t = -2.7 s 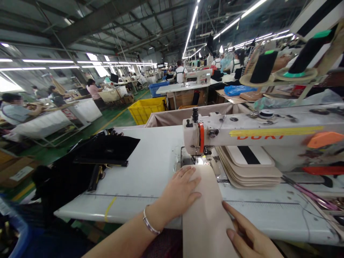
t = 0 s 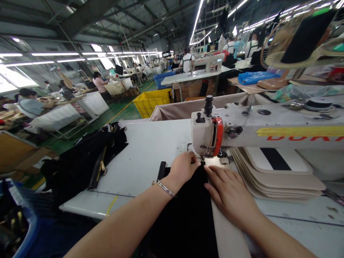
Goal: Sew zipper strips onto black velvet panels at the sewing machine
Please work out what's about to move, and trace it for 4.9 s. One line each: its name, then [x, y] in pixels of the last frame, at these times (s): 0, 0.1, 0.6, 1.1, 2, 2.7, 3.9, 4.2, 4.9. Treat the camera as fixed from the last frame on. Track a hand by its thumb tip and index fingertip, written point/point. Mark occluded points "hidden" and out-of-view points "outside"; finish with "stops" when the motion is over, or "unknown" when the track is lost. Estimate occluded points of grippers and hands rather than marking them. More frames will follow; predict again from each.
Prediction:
beige bag panel: [225, 222] [225, 223] [228, 227] [229, 228] [224, 205] [222, 197] [215, 165] [214, 161] [213, 161]
black velvet panel with zipper: [184, 215] [185, 216] [185, 224] [186, 225] [185, 196] [182, 189] [180, 146] [180, 140] [179, 138]
left hand: [199, 163]/[196, 163] [198, 163]/[196, 163] [199, 161]/[196, 161] [200, 165]/[200, 165] outside/[214, 257] [198, 246]/[212, 240] [195, 173]/[204, 174] [195, 163]/[202, 165] [195, 160]/[201, 162]
right hand: [208, 186]/[206, 168] [209, 185]/[206, 168] [209, 184]/[206, 167] [208, 187]/[205, 171] [229, 248]/[217, 223] [229, 240]/[215, 218] [213, 192]/[208, 177] [208, 184]/[206, 169] [207, 180]/[205, 165]

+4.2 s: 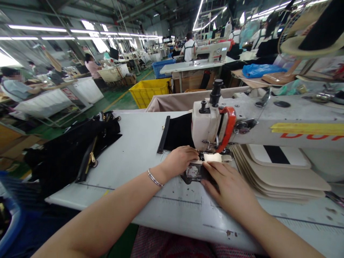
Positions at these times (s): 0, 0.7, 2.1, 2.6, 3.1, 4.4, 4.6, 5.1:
beige bag panel: [213, 157] [212, 157] hidden hidden [196, 106] [183, 128] [183, 128] hidden
black velvet panel with zipper: [178, 133] [177, 132] hidden hidden [174, 116] [163, 124] [162, 124] [168, 106]
pink-handled scissors: [336, 199] [336, 199] [336, 199] [330, 195] hidden [180, 153] [180, 153] [248, 184]
right hand: [206, 181]/[204, 165] [204, 177]/[204, 161] [252, 159]/[260, 150] [331, 207]/[319, 191] unknown

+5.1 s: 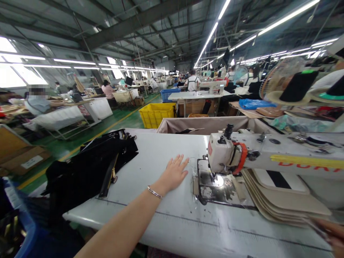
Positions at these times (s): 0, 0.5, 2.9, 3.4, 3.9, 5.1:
pink-handled scissors: [258, 202] outside stops
beige bag panel: [279, 180] [279, 180] [224, 231] [222, 222] [220, 215] [228, 239]
black velvet panel with zipper: [97, 165] [97, 165] [97, 165] [100, 159] [118, 170] [180, 221]
left hand: [188, 172]/[189, 160] [194, 186]/[195, 172] [221, 201]/[222, 188] [117, 159]/[118, 156] [129, 158]/[134, 150] [194, 164]/[192, 164]

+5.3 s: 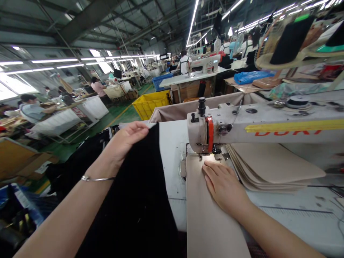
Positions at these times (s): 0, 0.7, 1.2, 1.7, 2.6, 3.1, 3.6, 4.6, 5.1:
beige bag panel: [211, 209] [226, 218] [226, 216] [227, 217] [222, 205] [221, 199] [219, 190] [213, 168] [210, 159]
black velvet panel with zipper: [137, 201] [184, 206] [184, 205] [185, 205] [183, 197] [179, 191] [181, 180] [179, 153] [177, 141]
left hand: [155, 135]/[155, 135] [197, 164]/[196, 164] [197, 160]/[196, 161] [199, 170]/[203, 165] outside/[212, 257] [209, 228]/[216, 205] [206, 233]/[215, 219] [199, 186]/[205, 183] [198, 166]/[201, 166]
right hand: [208, 178]/[202, 168] [207, 177]/[202, 165] [207, 177]/[202, 163] [206, 177]/[202, 165] outside/[219, 236] outside/[216, 235] [235, 238]/[216, 217] [218, 202]/[208, 187] [211, 178]/[204, 167]

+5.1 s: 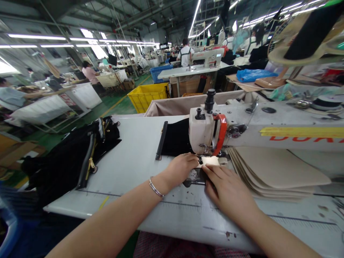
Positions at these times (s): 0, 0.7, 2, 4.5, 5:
black velvet panel with zipper: [175, 139] [173, 136] [169, 111] hidden hidden
beige bag panel: [279, 167] [279, 167] [278, 170] hidden [215, 216]
black velvet panel with zipper: [73, 156] [73, 156] [73, 156] [47, 158] [170, 191]
left hand: [196, 166]/[199, 167] [192, 160]/[200, 163] unknown
right hand: [210, 181]/[203, 168] [208, 177]/[202, 163] [266, 184]/[266, 168] unknown

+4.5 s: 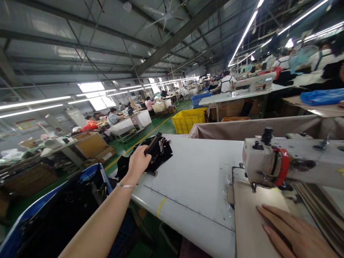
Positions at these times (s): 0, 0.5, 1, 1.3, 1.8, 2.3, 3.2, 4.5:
black velvet panel with zipper: [141, 158] [221, 213] [232, 241] [237, 240] [237, 240] [237, 238] [235, 224] [236, 225]
left hand: [150, 158]/[153, 154] [215, 180]/[219, 177] [247, 196]/[246, 194] [247, 190]/[248, 190] [252, 202]/[258, 199] [253, 209]/[259, 204] outside outside

